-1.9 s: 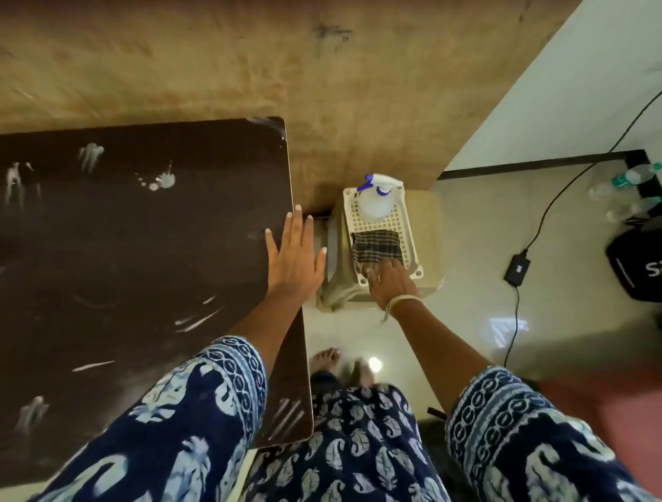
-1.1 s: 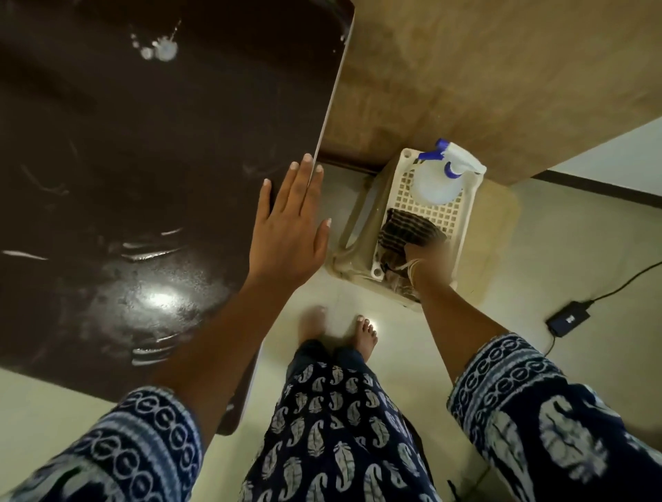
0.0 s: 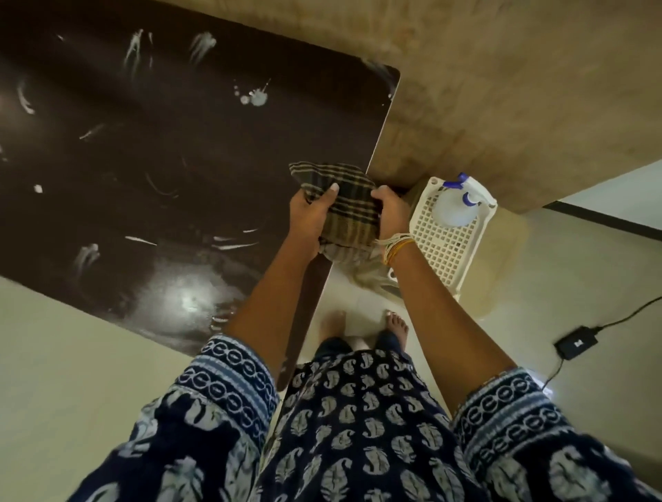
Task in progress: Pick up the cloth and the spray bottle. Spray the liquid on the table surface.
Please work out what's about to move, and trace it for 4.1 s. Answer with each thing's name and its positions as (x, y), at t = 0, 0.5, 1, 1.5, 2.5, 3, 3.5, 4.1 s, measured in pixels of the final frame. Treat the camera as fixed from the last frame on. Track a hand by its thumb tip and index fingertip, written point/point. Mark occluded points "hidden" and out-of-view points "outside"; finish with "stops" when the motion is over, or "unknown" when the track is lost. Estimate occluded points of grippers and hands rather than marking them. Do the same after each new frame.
brown plaid cloth: (344, 209) (339, 198) (339, 199) (313, 221) (116, 226) (12, 203) (3, 152) outside
white spray bottle with blue trigger: (458, 205) (459, 204) (459, 218) (379, 257) (194, 322) (58, 289) (25, 245) (13, 200)
left hand: (338, 186)/(332, 185) (328, 182)/(324, 187) (326, 183)/(320, 188) (293, 195)/(299, 201) (69, 203)/(95, 204) outside/(20, 181) outside/(9, 130) outside
right hand: (373, 193)/(366, 198) (447, 202)/(469, 201) (453, 198)/(466, 200) (368, 206)/(366, 209) (166, 260)/(162, 277) (30, 207)/(36, 227) (11, 164)/(17, 194) (2, 114)/(8, 145)

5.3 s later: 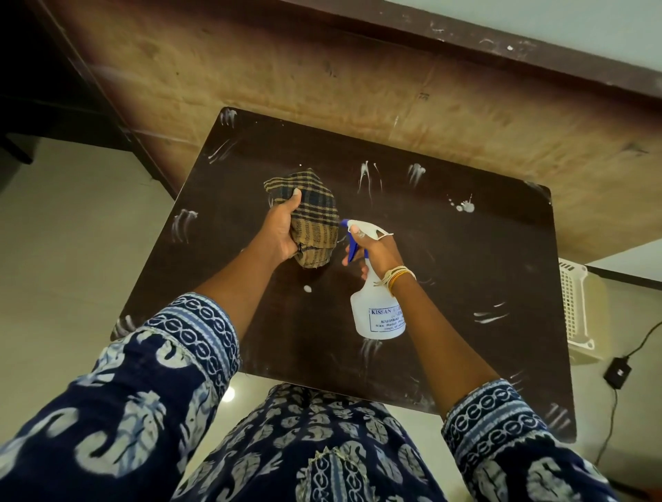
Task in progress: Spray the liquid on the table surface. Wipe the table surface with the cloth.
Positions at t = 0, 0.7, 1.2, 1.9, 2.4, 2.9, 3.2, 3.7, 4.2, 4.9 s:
brown plaid cloth: (311, 217) (319, 215) (338, 219) (347, 240) (319, 254) (333, 204) (299, 197) (303, 200) (241, 159) (233, 147)
white spray bottle with blue trigger: (375, 292) (387, 288) (419, 230) (415, 222) stops
left hand: (303, 194)/(315, 200) (313, 192)/(324, 198) (329, 191)/(336, 203) (344, 219)/(347, 225) (325, 247)/(319, 235) (272, 228)/(273, 223) (230, 208)/(240, 203) (201, 167)/(199, 164) (194, 154)/(205, 168) (194, 157)/(205, 168)
right hand: (354, 228)/(350, 234) (369, 223)/(364, 225) (422, 182)/(418, 181) (412, 229)/(423, 234) (320, 240)/(317, 242) (329, 185)/(331, 181) (289, 175)/(301, 182) (280, 185)/(290, 168) (216, 154)/(218, 136) (208, 143)/(213, 127)

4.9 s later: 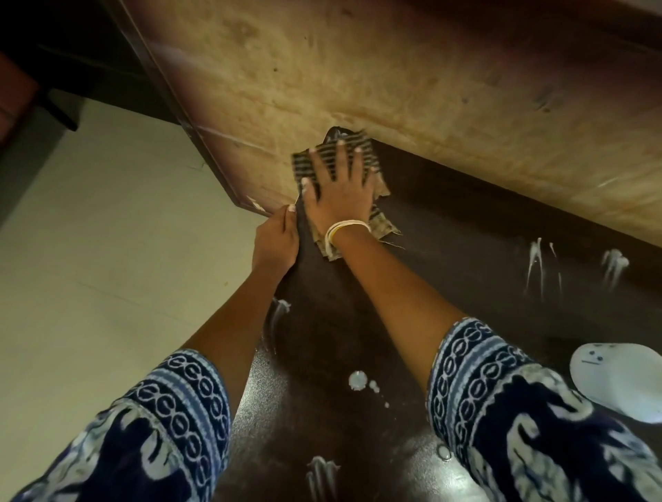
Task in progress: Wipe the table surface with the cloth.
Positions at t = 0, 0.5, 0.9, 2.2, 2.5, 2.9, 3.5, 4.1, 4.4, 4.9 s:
brown plaid cloth: (342, 191) (452, 214) (308, 258) (388, 278) (358, 318) (347, 347) (295, 466) (391, 318) (319, 476) (437, 252)
left hand: (289, 207)/(298, 217) (290, 207)/(296, 218) (243, 277)/(266, 292) (220, 347)/(232, 358) (221, 345)/(235, 347) (226, 348)/(244, 351) (223, 348)/(236, 368) (223, 352)/(229, 385) (222, 351)/(229, 380) (340, 291)/(332, 258)
right hand: (309, 185)/(317, 157) (433, 194)/(458, 178) (277, 260)/(281, 226) (363, 277)/(369, 242) (320, 315)/(334, 273) (317, 363)/(304, 323) outside/(246, 460) (351, 324)/(364, 279) outside/(276, 473) (410, 270)/(409, 228)

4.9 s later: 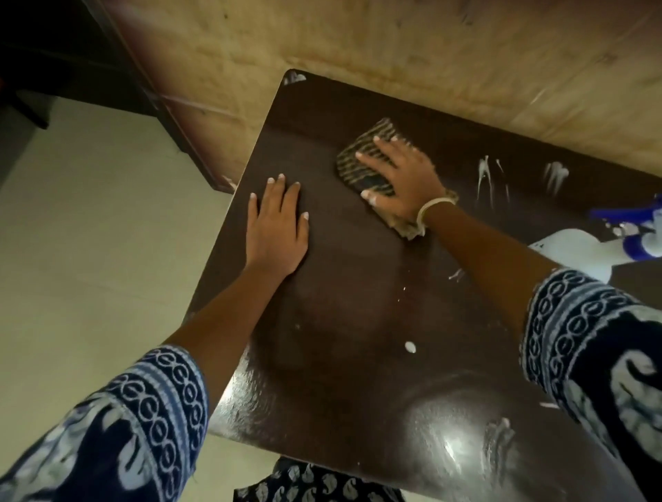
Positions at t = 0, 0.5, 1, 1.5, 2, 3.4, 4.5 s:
brown plaid cloth: (391, 175) (359, 202) (430, 145) (368, 366) (435, 224) (419, 313) (453, 269)
left hand: (302, 214)/(292, 187) (305, 212)/(297, 189) (303, 210)/(295, 187) (313, 245)/(317, 225) (312, 279)/(319, 257) (346, 291)/(356, 266) (392, 248)/(394, 225)
right hand: (367, 194)/(365, 157) (342, 225)/(328, 188) (403, 147)/(406, 116) (373, 389)/(332, 360) (406, 231)/(409, 195) (412, 339)/(385, 305) (426, 295)/(426, 251)

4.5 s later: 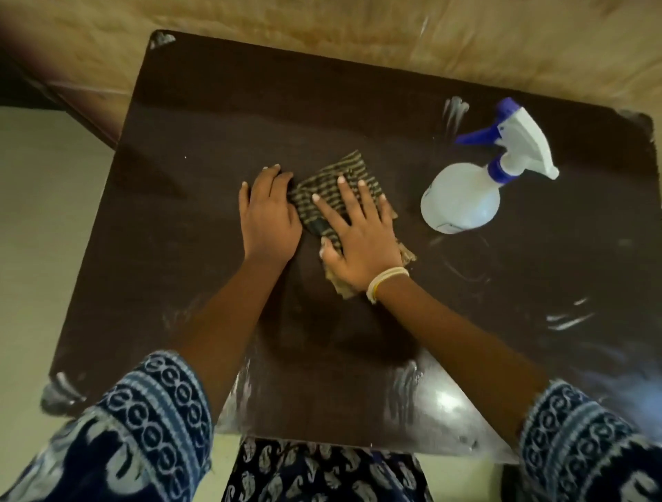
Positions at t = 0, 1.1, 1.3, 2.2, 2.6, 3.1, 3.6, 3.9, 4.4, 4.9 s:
brown plaid cloth: (350, 219) (423, 365) (352, 363) (230, 349) (334, 356) (323, 390) (395, 336) (489, 298) (494, 287) (590, 249)
left hand: (283, 206)/(286, 182) (286, 360)/(288, 328) (286, 359)/(289, 329) (160, 427)/(154, 393) (162, 424)/(156, 388) (172, 421)/(168, 391) (298, 381)/(294, 349) (384, 344)/(375, 315) (428, 325)/(415, 297) (424, 311)/(415, 291)
right hand: (326, 250)/(321, 205) (388, 355)/(423, 325) (323, 385)/(330, 334) (202, 383)/(199, 333) (295, 361)/(317, 319) (311, 417)/(292, 370) (363, 343)/(380, 299) (467, 315)/(464, 269) (465, 304)/(472, 261) (562, 246)/(590, 224)

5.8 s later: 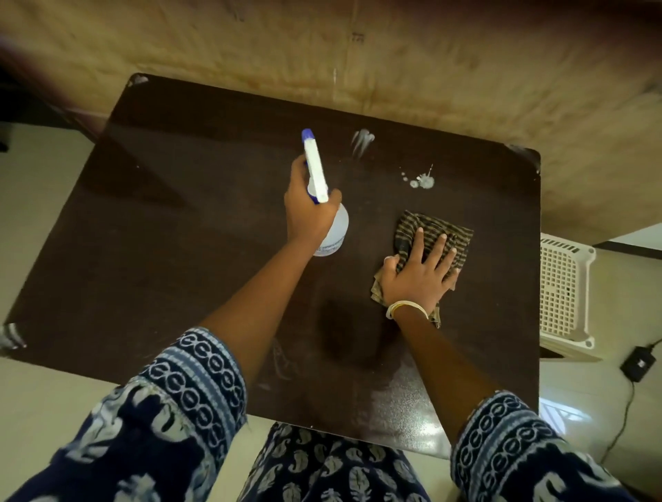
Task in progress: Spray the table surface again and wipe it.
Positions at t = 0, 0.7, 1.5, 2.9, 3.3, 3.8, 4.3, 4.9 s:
brown plaid cloth: (424, 263) (383, 238) (376, 232) (333, 209) (361, 217) (378, 215) (412, 177) (379, 145)
white spray bottle with blue trigger: (325, 212) (298, 277) (285, 277) (213, 184) stops
left hand: (335, 196)/(317, 161) (324, 260)/(354, 246) (311, 265)/(332, 248) (234, 177)/(188, 162) (273, 230)/(258, 224) (307, 194)/(307, 182) (311, 180)/(313, 161) (308, 178)/(301, 159)
right hand: (397, 260)/(420, 237) (402, 225)/(377, 227) (397, 222)/(381, 224) (349, 194)/(349, 199) (379, 202)/(382, 208) (353, 202)/(365, 181) (387, 174)/(388, 152) (353, 147)/(353, 125)

